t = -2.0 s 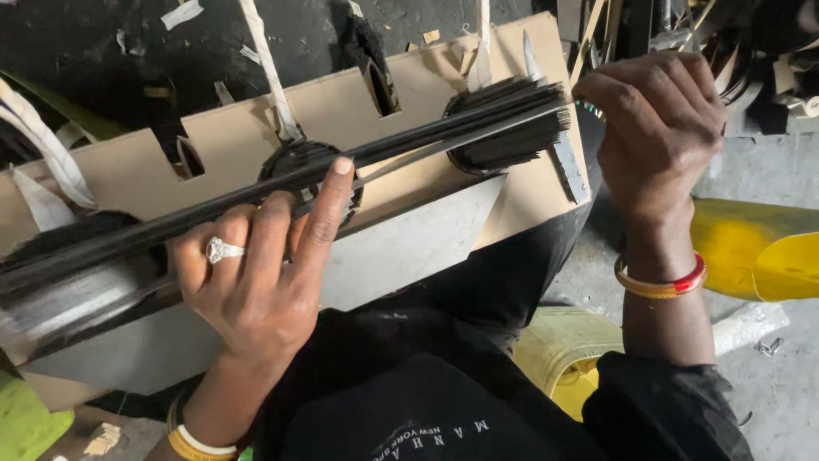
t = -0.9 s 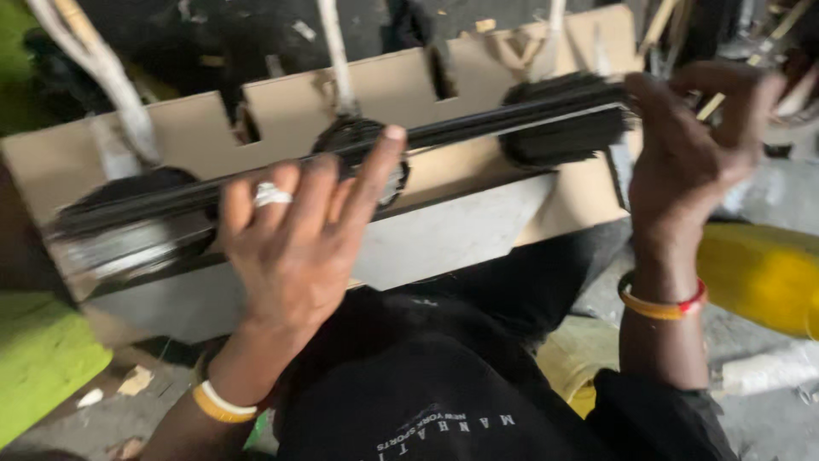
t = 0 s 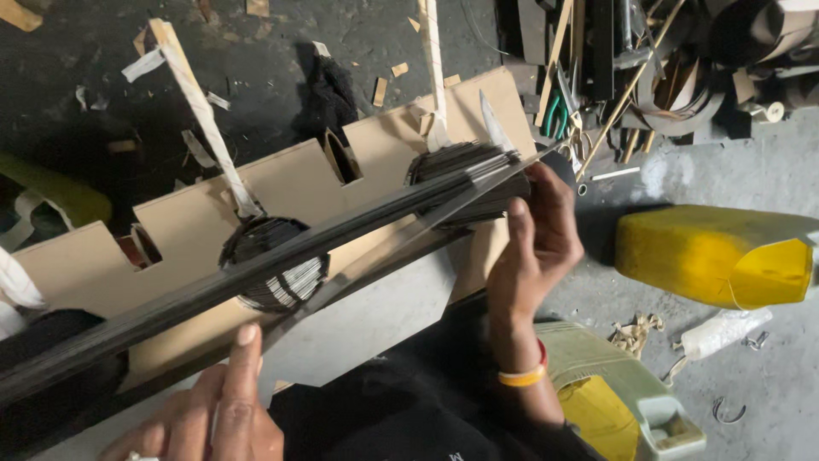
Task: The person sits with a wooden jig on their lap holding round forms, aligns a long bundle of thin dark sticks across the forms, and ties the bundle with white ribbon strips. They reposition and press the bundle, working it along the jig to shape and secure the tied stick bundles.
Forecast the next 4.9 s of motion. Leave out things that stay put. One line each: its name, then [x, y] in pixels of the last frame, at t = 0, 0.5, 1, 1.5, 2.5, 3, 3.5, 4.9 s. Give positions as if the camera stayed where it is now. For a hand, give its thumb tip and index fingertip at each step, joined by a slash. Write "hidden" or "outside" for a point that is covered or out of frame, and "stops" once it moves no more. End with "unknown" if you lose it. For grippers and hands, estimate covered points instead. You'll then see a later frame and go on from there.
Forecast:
notched grey metal sheet: [288, 323] [291, 318] [285, 295] [290, 293] [258, 318] [275, 287] [264, 301] [224, 316]
left hand: [250, 374]/[246, 333] [258, 377]/[262, 322] [253, 331]/[253, 296] [260, 314]/[269, 290] [268, 327]/[285, 297] [214, 323]/[214, 318] [197, 344]/[192, 346] [98, 376]/[94, 382]
right hand: [517, 201]/[538, 170] [493, 201]/[524, 174] [493, 207]/[517, 187] [497, 205]/[519, 186] [572, 184]/[579, 171] [558, 178]/[548, 175] [530, 181]/[523, 186] [429, 225]/[422, 232]

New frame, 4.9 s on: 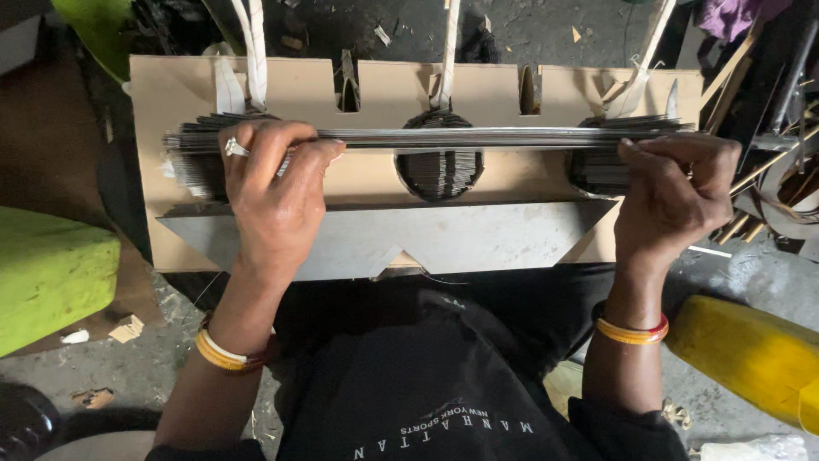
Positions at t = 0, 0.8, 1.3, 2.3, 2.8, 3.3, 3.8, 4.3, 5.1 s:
notched grey metal sheet: [394, 234] [394, 234] [401, 232] [418, 224] [437, 176] [428, 166] [431, 168] [426, 153] [441, 146]
left hand: [330, 147]/[335, 146] [370, 199]/[361, 169] [383, 271]/[360, 210] [359, 254]/[364, 223] [163, 141]/[157, 148] [148, 139]/[142, 146] [150, 132]/[140, 146] [154, 117]/[136, 135] [145, 141]/[139, 145]
right hand: [625, 155]/[625, 153] [570, 181]/[578, 170] [416, 271]/[428, 210] [457, 258]/[468, 233] [493, 190]/[485, 183] [457, 162]/[459, 157] [460, 166]/[465, 166] [459, 162]/[463, 149] [465, 150]/[476, 133]

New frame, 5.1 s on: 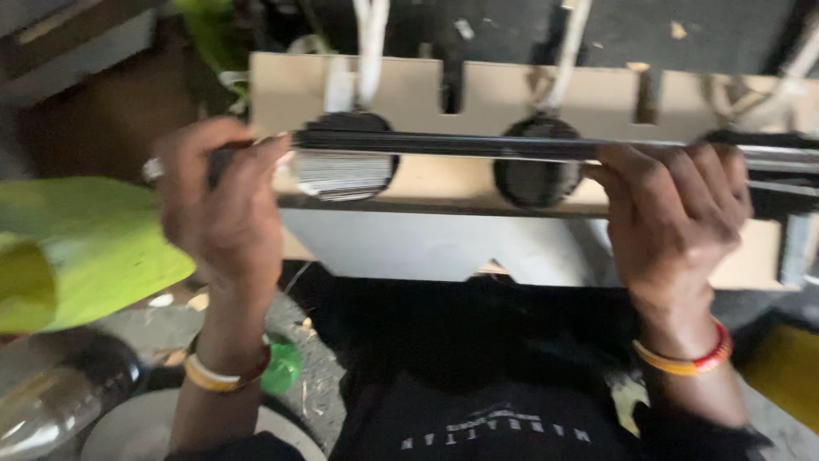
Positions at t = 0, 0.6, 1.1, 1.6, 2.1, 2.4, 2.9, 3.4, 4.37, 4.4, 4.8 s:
notched grey metal sheet: [557, 160] [570, 157] [564, 160] [571, 156] [576, 158] [565, 156] [557, 154] [551, 155] [555, 145] [555, 145] hidden
left hand: [278, 146]/[275, 150] [296, 168]/[292, 171] [298, 159]/[298, 177] [300, 165]/[299, 177] [332, 159]/[307, 157] [440, 174]/[475, 54] [450, 163]/[487, 51] [458, 159]/[499, 50] [480, 276]/[474, 196] [477, 279]/[468, 200] [479, 271]/[468, 199]
right hand: [592, 169]/[612, 152] [630, 155]/[662, 151] [641, 161]/[654, 163] [639, 158]/[658, 163] [644, 158]/[655, 152] [612, 158]/[608, 95] [619, 166]/[613, 106] [619, 170]/[622, 110] [538, 271]/[562, 206] [536, 273]/[559, 209] [523, 272]/[558, 207]

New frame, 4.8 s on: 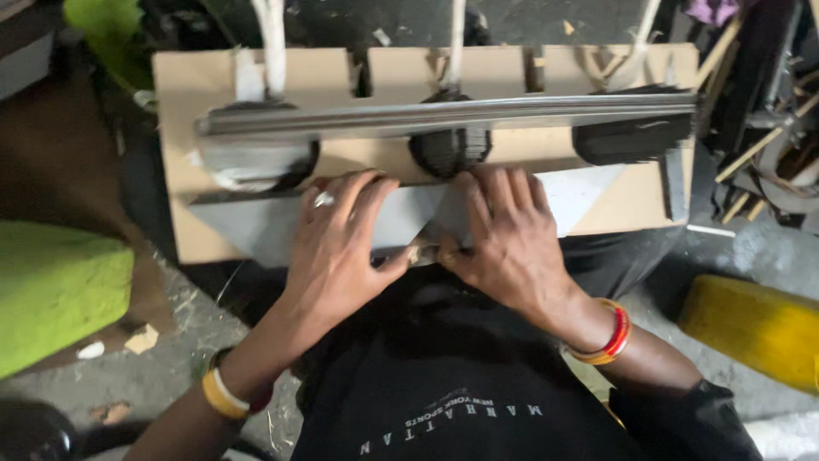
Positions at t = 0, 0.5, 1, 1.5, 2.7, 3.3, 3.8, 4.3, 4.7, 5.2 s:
notched grey metal sheet: [420, 211] [411, 207] [464, 125] [449, 123] [494, 141] [488, 150] [479, 135] [472, 130] [463, 129] [446, 124]
left hand: [408, 249]/[385, 180] [368, 226]/[389, 201] [449, 138]/[478, 108] [449, 126]/[492, 103] [461, 149]/[488, 105] [452, 145]/[499, 130] [466, 143]/[490, 114] [424, 128]/[437, 112] [427, 132]/[430, 115] [351, 126]/[357, 121]
right hand: [448, 244]/[466, 177] [634, 206]/[596, 194] [738, 104]/[713, 112] [760, 110]/[717, 122] [669, 139]/[675, 142] [661, 140]/[677, 146] [755, 122]/[770, 115] [723, 136]/[722, 125] [717, 129]/[713, 127] [669, 124]/[665, 127]

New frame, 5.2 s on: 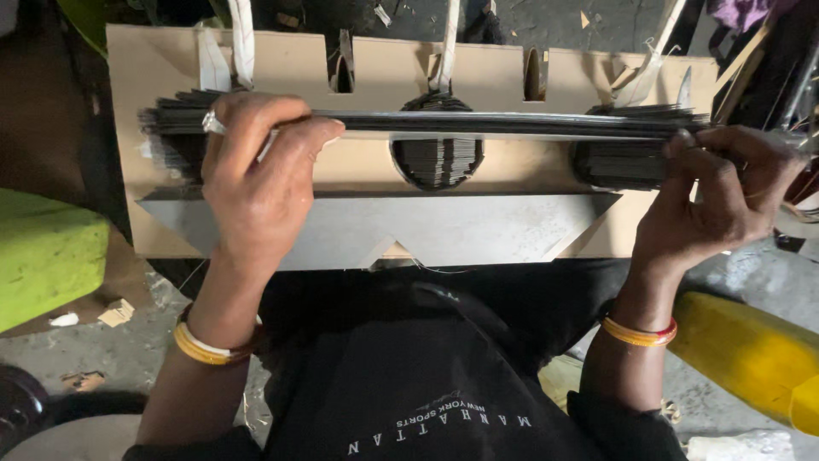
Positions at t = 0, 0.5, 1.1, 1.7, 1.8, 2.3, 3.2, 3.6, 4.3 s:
notched grey metal sheet: [390, 224] [390, 224] [390, 224] [382, 224] [380, 224] [402, 213] [380, 142] [391, 152] [398, 138]
left hand: [321, 131]/[325, 128] [314, 125]/[308, 140] [315, 132]/[310, 139] [383, 259]/[365, 190] [383, 261]/[364, 188] [321, 230]/[333, 205] [116, 117]/[112, 121] [103, 110]/[120, 124] [101, 103]/[107, 116]
right hand: [674, 149]/[669, 152] [635, 140]/[642, 144] [643, 128]/[637, 144] [418, 257]/[428, 193] [420, 257]/[425, 192] [481, 235]/[494, 224] [470, 164]/[471, 150] [462, 148]/[461, 145] [460, 158]/[475, 140]

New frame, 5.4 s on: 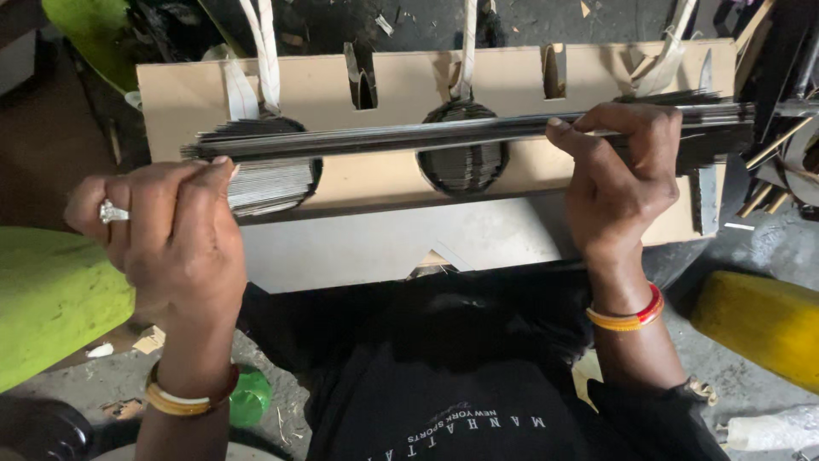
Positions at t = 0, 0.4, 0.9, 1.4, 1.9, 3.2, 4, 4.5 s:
notched grey metal sheet: [429, 233] [429, 233] [429, 233] [429, 233] [431, 230] [478, 161] [477, 157] [475, 148]
left hand: [209, 186]/[221, 183] [233, 157]/[240, 166] [246, 160]/[246, 176] [251, 151]/[246, 165] [420, 266]/[394, 201] [492, 148]/[534, 119] [486, 158]/[508, 132] [457, 144]/[468, 133]
right hand: [566, 134]/[551, 131] [573, 134]/[563, 133] [574, 131]/[570, 139] [565, 138]/[560, 131] [468, 258]/[482, 194] [814, 119]/[777, 128] [795, 143]/[783, 120] [762, 154]/[754, 141]

